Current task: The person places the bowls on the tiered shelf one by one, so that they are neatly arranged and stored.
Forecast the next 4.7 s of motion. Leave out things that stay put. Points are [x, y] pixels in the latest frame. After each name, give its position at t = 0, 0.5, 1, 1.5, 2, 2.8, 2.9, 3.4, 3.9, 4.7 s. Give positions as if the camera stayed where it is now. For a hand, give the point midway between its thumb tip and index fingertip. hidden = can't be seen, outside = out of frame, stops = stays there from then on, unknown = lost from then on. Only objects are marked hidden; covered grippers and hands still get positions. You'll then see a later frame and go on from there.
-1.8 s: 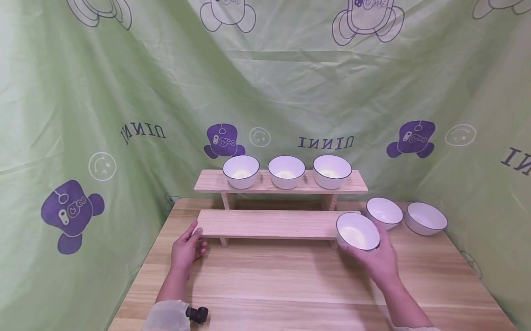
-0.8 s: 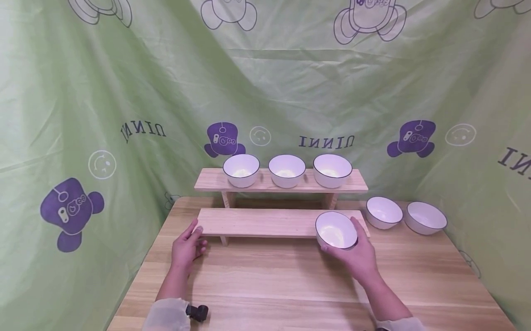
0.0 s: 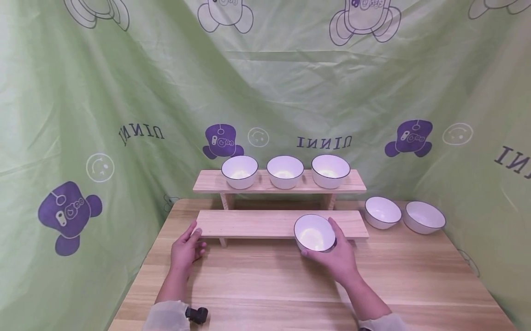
white bowl with dark rim: [314, 234] [304, 235] [294, 234] [283, 233] [272, 232] [256, 231] [255, 231] [246, 228] [240, 225] [236, 220]
right hand: [319, 235] [307, 236] [297, 235] unknown

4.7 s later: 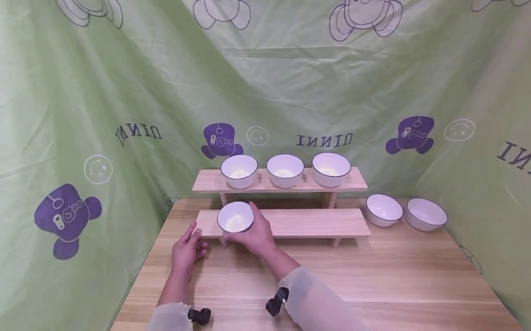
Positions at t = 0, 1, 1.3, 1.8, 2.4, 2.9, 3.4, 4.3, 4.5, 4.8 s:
right hand: [238, 219] [244, 220] [250, 220] [264, 221] [276, 223] [285, 223] [295, 222] [316, 219] [321, 218] [327, 217]

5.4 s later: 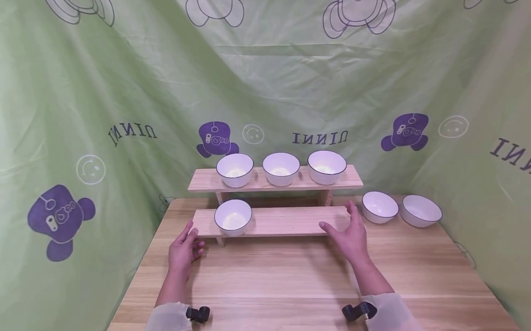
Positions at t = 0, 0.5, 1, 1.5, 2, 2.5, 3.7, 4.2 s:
right hand: [338, 213] [348, 212] [356, 211] [367, 210] [378, 210] [385, 210] stops

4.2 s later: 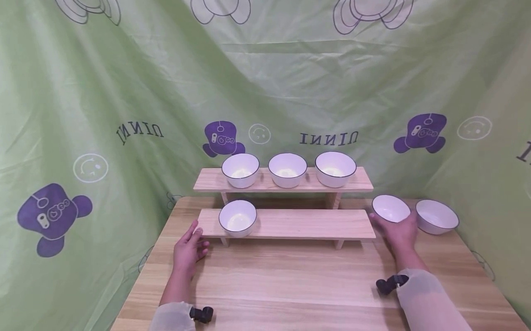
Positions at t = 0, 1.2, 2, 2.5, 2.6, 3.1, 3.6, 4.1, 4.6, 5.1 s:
white bowl with dark rim: [391, 211] [392, 211] [393, 212] [391, 210] [391, 210] [386, 211] [376, 211] [367, 214] [357, 216] [349, 219]
right hand: [395, 212] [395, 212] [397, 213] [397, 210] [395, 210] [391, 211] [382, 213] [370, 215] [361, 218] [354, 221]

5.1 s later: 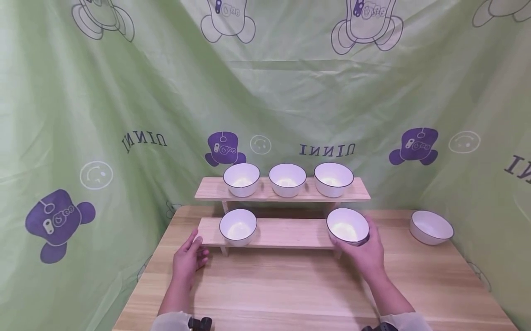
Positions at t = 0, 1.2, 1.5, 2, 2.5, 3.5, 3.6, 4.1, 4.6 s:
white bowl with dark rim: [348, 227] [327, 228] [320, 228] [309, 227] [299, 227] [288, 227] stops
right hand: [352, 229] [331, 229] [324, 229] [313, 228] [304, 228] [292, 228] stops

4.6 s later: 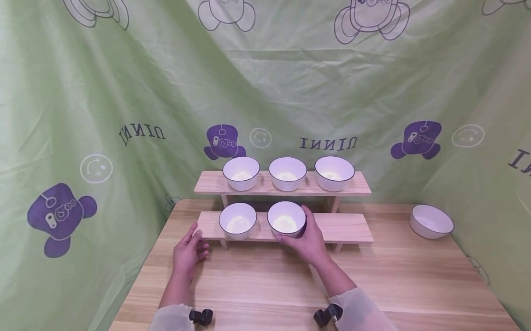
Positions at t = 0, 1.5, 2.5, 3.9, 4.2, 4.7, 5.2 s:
right hand: [291, 222] [313, 226] [351, 222] [387, 220] [394, 220] [406, 221] [418, 224]

